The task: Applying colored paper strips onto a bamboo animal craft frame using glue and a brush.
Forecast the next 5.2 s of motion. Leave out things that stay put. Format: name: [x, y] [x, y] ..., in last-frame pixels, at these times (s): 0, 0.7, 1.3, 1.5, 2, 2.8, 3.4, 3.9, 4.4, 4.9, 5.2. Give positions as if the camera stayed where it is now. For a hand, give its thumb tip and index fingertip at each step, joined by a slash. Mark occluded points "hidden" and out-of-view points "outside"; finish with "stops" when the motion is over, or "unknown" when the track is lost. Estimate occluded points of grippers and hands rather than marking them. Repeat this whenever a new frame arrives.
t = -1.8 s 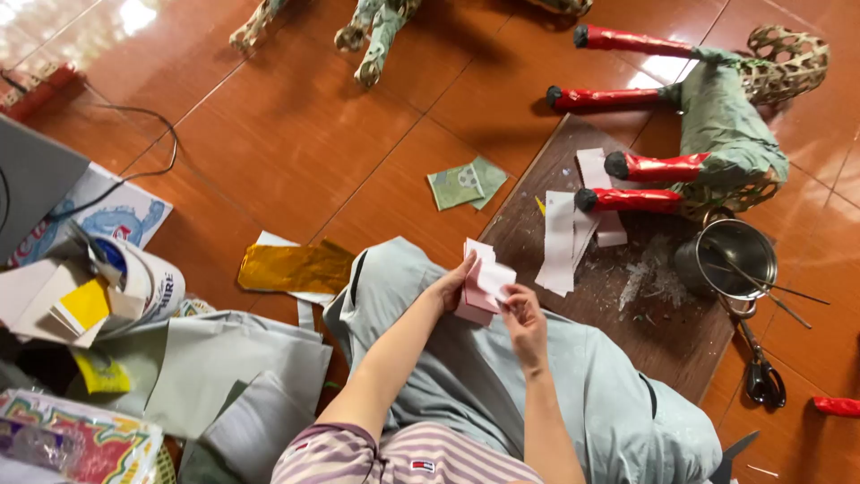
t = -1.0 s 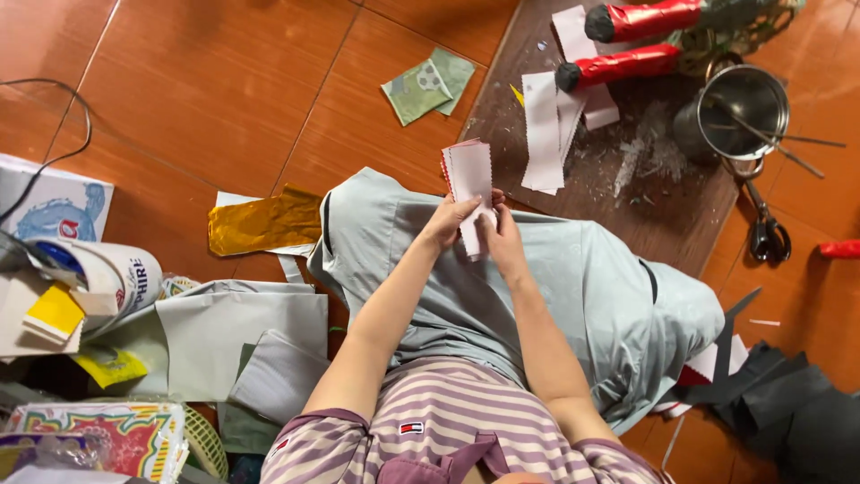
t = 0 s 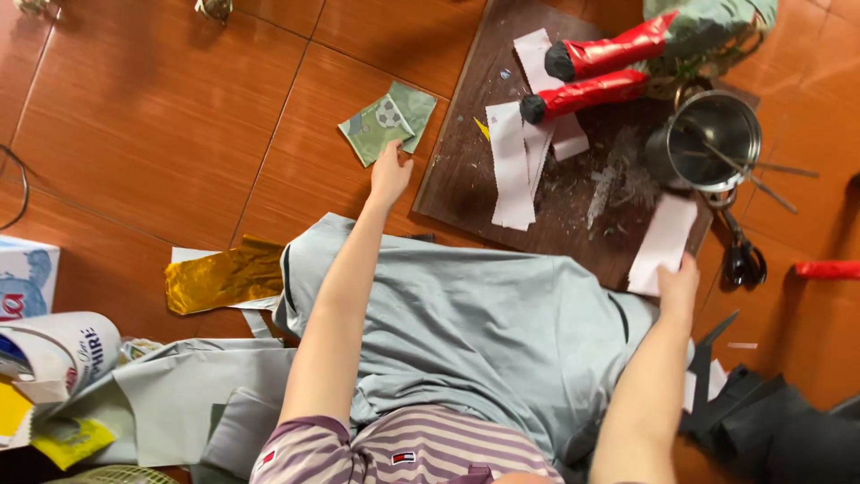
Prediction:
stack of short pale pink paper strips: [662, 243] [668, 241] [665, 252] [652, 276] stops
green patterned paper pieces: [386, 122] [385, 113] [473, 153] [498, 226] [494, 285] [472, 294] [462, 282] [553, 252] [628, 273] [630, 276] [633, 283]
left hand: [414, 161]/[401, 139] [390, 136]/[391, 121] [453, 172]/[450, 162] [478, 240]/[477, 237] [481, 299]/[479, 284] [469, 290]/[473, 281] [433, 257]/[451, 261] [460, 278]/[466, 280] [457, 281]/[462, 283] [465, 297]/[467, 292] [464, 291]/[468, 289]
right hand: [661, 262]/[676, 247] [677, 240]/[692, 232] [667, 241]/[673, 232] [602, 243]/[604, 227] [494, 277]/[491, 272] [492, 305]/[471, 288] [472, 328]/[464, 294] [579, 252]/[578, 239] [675, 269]/[697, 271] [611, 277]/[613, 271] [606, 283]/[607, 278]

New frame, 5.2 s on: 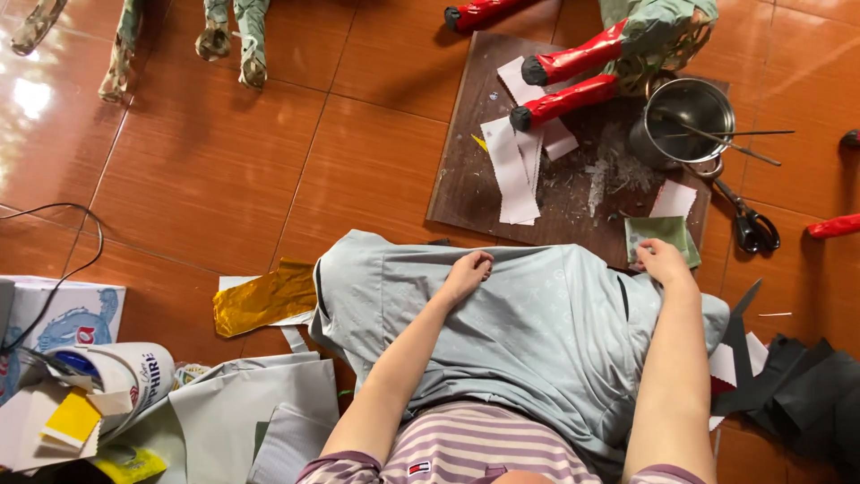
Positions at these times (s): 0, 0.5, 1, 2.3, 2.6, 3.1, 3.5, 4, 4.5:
bamboo horse frame with red legs: [654, 27] [654, 27] outside [472, 60] [465, 59] [473, 54] outside [238, 57] [228, 63]
left hand: [490, 261]/[494, 260] [369, 221]/[367, 222] [380, 220]/[379, 220] [384, 197]/[386, 197] [463, 187]/[440, 147] [459, 186]/[443, 136] [376, 186]/[341, 131] [292, 281]/[269, 232] [276, 267]/[270, 227]
right hand: [636, 249]/[637, 245] [573, 141]/[567, 138] [585, 33]/[574, 39] [507, 222]/[498, 225] [502, 220]/[495, 220] [483, 207]/[471, 204] [433, 200]/[422, 172] [381, 247]/[375, 205] [363, 235]/[361, 193]

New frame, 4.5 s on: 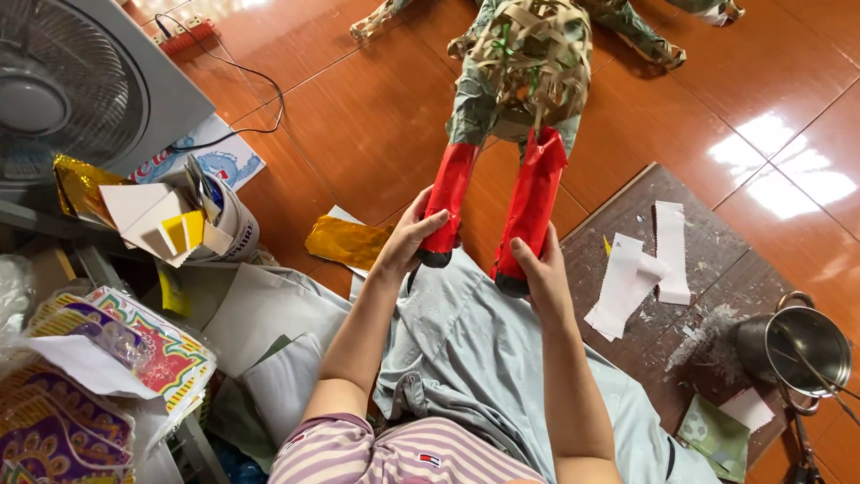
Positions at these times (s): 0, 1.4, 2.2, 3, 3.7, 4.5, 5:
bamboo horse frame with red legs: [524, 67] [505, 179] [545, 69] stops
left hand: [445, 212]/[449, 185] [457, 228]/[455, 188] [485, 146]/[464, 94] [507, 81]/[529, 4] [494, 75]/[529, 6] [483, 69]/[526, 5] [494, 90]/[514, 10]
right hand: [518, 239]/[530, 211] [516, 257]/[546, 215] [591, 98]/[611, 76] [592, 84]/[611, 93] [570, 100]/[592, 90] [559, 109]/[601, 88] [564, 101]/[610, 87]

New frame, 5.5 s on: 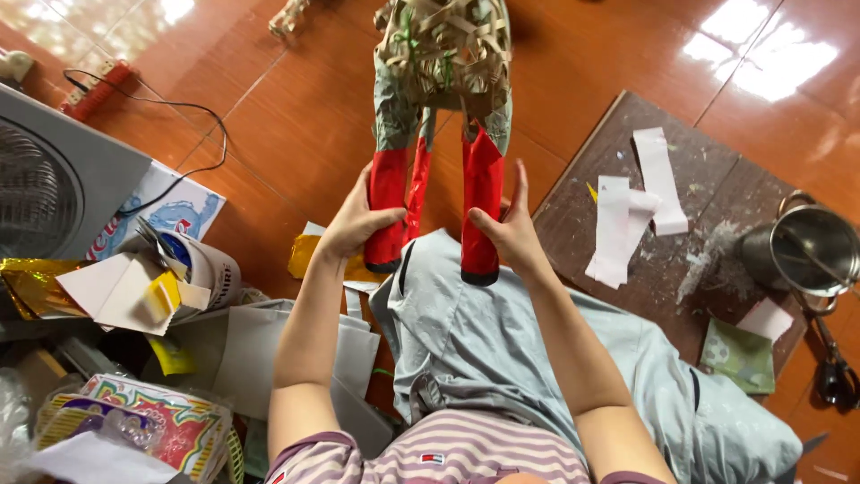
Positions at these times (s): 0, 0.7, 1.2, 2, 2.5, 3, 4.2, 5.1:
long pale pink paper strip with red backing: hidden hidden hidden [751, 478] [647, 416] [610, 388] [578, 374] [608, 385]
left hand: [406, 213]/[389, 161] [455, 379]/[487, 345] [546, 330]/[543, 326] [527, 343]/[524, 339] [564, 326]/[571, 336] [519, 321]/[527, 316] [532, 322]/[533, 315] [610, 394]/[605, 374]
right hand: [482, 202]/[523, 158] [552, 301]/[555, 280] [540, 350]/[546, 331] outside [531, 363]/[534, 356] [674, 409]/[667, 381] [600, 384]/[605, 382] [616, 392]/[621, 385]

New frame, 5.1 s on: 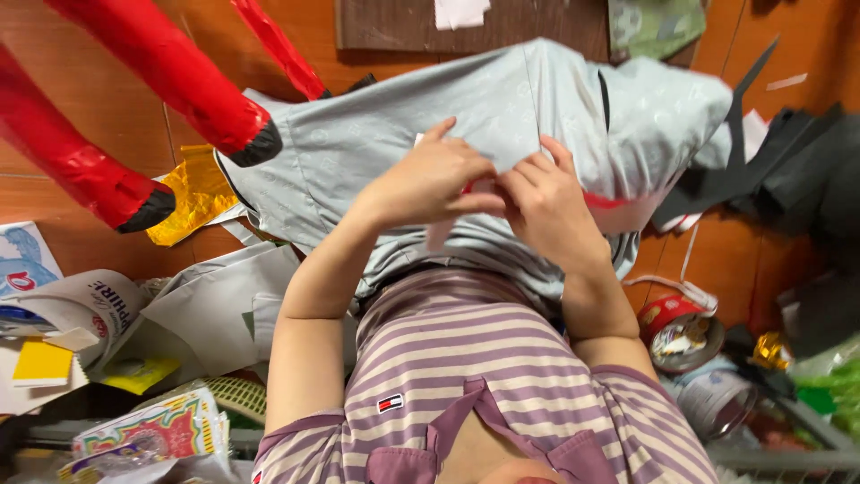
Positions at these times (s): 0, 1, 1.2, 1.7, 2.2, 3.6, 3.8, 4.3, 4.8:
long pale pink paper strip with red backing: [490, 195] [496, 207] [481, 197] [430, 200] [403, 67] outside outside outside outside
torn length of pale pink paper strip: hidden hidden hidden [553, 71] hidden outside stops
left hand: [495, 204]/[484, 185] [488, 201]/[483, 193] [475, 207]/[468, 191] [445, 160]/[448, 144] [400, 85]/[376, 44] [420, 71]/[419, 69] [419, 76]/[422, 79] [427, 80]/[422, 74] [413, 80]/[409, 76]
right hand: [503, 196]/[501, 187] [504, 165]/[504, 176] [501, 167]/[508, 174] [572, 26]/[568, 42] [412, 120]/[421, 64] outside outside outside outside

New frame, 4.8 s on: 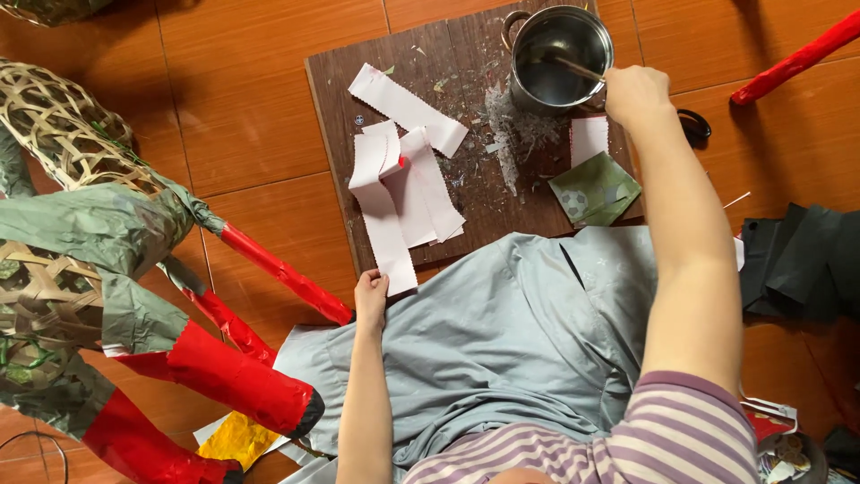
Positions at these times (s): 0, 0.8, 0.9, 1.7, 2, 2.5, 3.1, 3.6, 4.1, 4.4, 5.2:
long pale pink paper strip with red backing: [382, 211] [367, 204] [374, 210] [374, 219] [377, 208] [372, 204] [374, 215] [367, 225] [370, 218] [377, 215] [363, 227]
glue brush with split stick handle: [587, 73] [482, 188] [434, 201] [379, 174] [404, 243] [382, 131] [391, 207] [424, 304] [416, 311] [440, 266] [518, 119]
left hand: [387, 273]/[384, 269] [384, 261]/[387, 253] [393, 267]/[395, 257] [396, 279]/[400, 267] [400, 272]/[403, 261] [391, 265]/[396, 257] [387, 266]/[394, 257] [373, 262]/[395, 253] [377, 260]/[392, 252] [388, 265]/[400, 260] [386, 264]/[396, 261]
right hand: [621, 88]/[619, 85] [487, 237]/[480, 225] [458, 253]/[449, 231] [406, 226]/[382, 193] [435, 294]/[410, 263] [395, 175]/[384, 143] [419, 254]/[412, 229] [456, 351]/[442, 329] [463, 348]/[447, 324] [553, 205]/[552, 182] [409, 278]/[413, 280]

